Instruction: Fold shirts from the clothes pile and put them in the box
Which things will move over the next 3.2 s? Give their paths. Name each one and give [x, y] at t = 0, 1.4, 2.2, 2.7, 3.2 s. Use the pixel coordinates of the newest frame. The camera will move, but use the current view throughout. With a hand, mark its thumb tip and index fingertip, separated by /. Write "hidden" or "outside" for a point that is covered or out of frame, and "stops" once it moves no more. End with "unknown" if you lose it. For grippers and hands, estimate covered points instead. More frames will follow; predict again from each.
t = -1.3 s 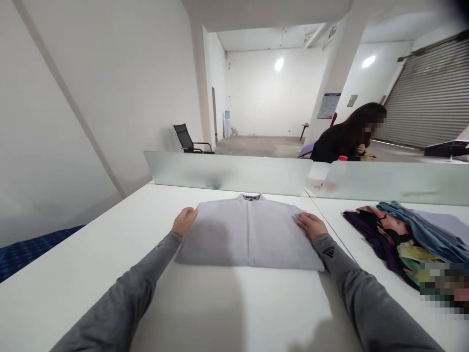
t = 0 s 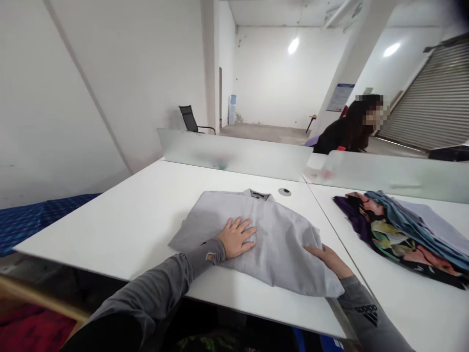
plain grey shirt: [255, 241] [221, 225] [226, 223] [221, 249] [212, 251]
left hand: [255, 245]/[258, 229] [198, 240]/[201, 225] [203, 248]/[209, 239] [172, 279]/[185, 261] [190, 274]/[195, 277]
right hand: [306, 245]/[302, 244] [220, 239]/[219, 223] [220, 252]/[217, 237] [240, 245]/[239, 241] unknown

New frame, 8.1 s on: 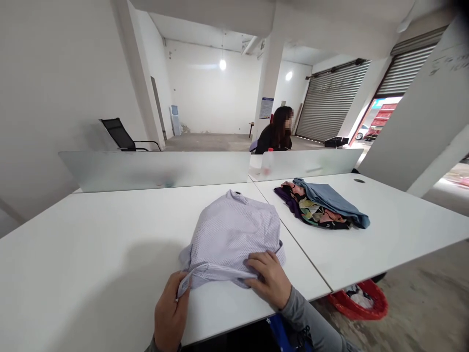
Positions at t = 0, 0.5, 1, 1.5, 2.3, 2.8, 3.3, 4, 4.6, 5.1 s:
lavender striped button-up shirt: [233, 240] [228, 243] [225, 244] [217, 239] [219, 233] [208, 252] [199, 264] [212, 243] [211, 259] [205, 263]
left hand: [187, 281]/[189, 275] [191, 289]/[192, 267] [187, 270]/[192, 271] [186, 255]/[189, 263] [157, 254]/[161, 249] [67, 187]/[86, 178] [27, 134]/[46, 126] [173, 178]/[172, 171] [169, 263]/[163, 273] unknown
right hand: [247, 282]/[245, 266] [268, 260]/[256, 252] [247, 261]/[235, 258] [225, 220]/[228, 219] [247, 243]/[246, 238] [283, 206]/[277, 190] [284, 157]/[280, 152] [236, 179]/[236, 175] [212, 273]/[207, 273] [215, 262]/[210, 266]

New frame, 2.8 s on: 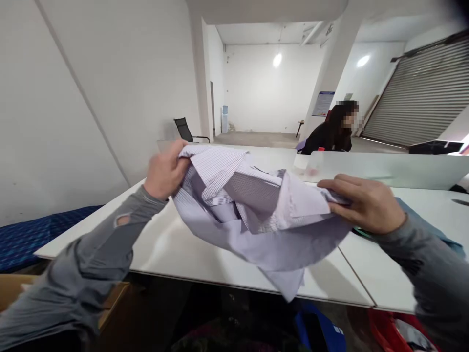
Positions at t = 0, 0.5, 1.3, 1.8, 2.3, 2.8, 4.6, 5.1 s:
lavender striped button-up shirt: [256, 215] [247, 225] [250, 226] [248, 236] [245, 236] [252, 239] stops
left hand: [188, 157]/[194, 154] [182, 127]/[184, 124] [225, 167]/[225, 161] [218, 229]/[213, 235] unknown
right hand: [326, 194]/[322, 182] [334, 154]/[331, 150] [278, 176]/[279, 173] [249, 246]/[244, 246] [253, 237]/[248, 240] [349, 218]/[346, 217] [293, 225]/[292, 225] [293, 224]/[292, 225]

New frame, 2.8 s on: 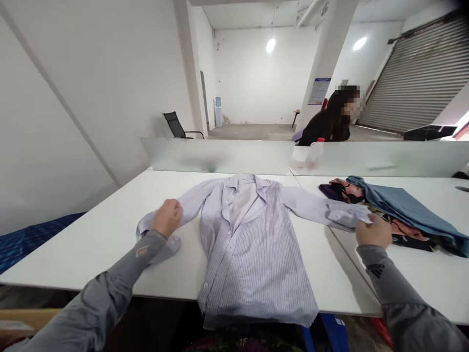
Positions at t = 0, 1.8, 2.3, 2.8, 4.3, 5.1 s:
lavender striped button-up shirt: [249, 244] [248, 248] [248, 248] [244, 247] [247, 229] [253, 230]
left hand: [179, 207]/[179, 208] [201, 239]/[202, 234] [179, 267]/[180, 251] [157, 290]/[157, 277] [233, 184]/[229, 186] [258, 181]/[254, 183]
right hand: [355, 215]/[352, 213] [294, 224]/[292, 223] [294, 224]/[292, 224] [293, 222]/[292, 223] [272, 196]/[271, 193] [272, 196]/[270, 193]

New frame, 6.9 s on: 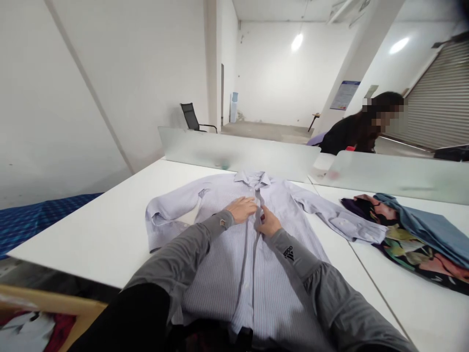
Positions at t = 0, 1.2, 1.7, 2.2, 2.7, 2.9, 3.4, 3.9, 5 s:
lavender striped button-up shirt: [253, 249] [262, 248] [259, 252] [259, 257] [253, 244] [250, 241] [248, 238] [245, 239] [253, 241]
left hand: [250, 212]/[254, 216] [253, 204]/[253, 205] [251, 272]/[246, 261] [193, 240]/[199, 237] [260, 195]/[257, 196] [264, 189]/[261, 188] [253, 190]/[256, 187] [246, 189]/[244, 190] [236, 219]/[230, 221]
right hand: [258, 226]/[261, 206] [266, 345]/[238, 311] outside [279, 338]/[261, 318] [256, 238]/[256, 224] [256, 239]/[256, 224] [257, 237]/[255, 224] stops

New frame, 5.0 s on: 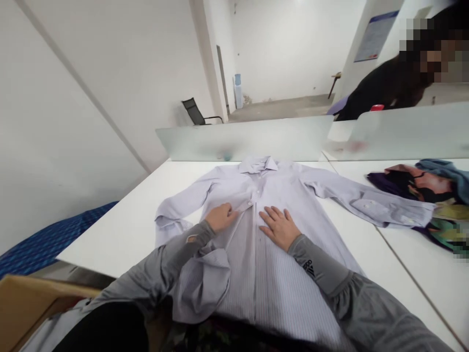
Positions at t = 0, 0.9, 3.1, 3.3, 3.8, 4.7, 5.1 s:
lavender striped button-up shirt: [258, 235] [255, 253] [250, 243] [244, 245] [255, 247] [270, 244] [265, 235]
left hand: [236, 214]/[231, 216] [219, 248]/[217, 255] [251, 324]/[264, 279] outside/[272, 333] [218, 300]/[223, 270] [262, 205]/[261, 194] [266, 192]/[263, 184]
right hand: [260, 228]/[258, 214] [228, 298]/[232, 282] [262, 185]/[265, 180] [257, 191]/[261, 180] [258, 249]/[257, 228] [393, 208]/[399, 217] [417, 140]/[398, 142]

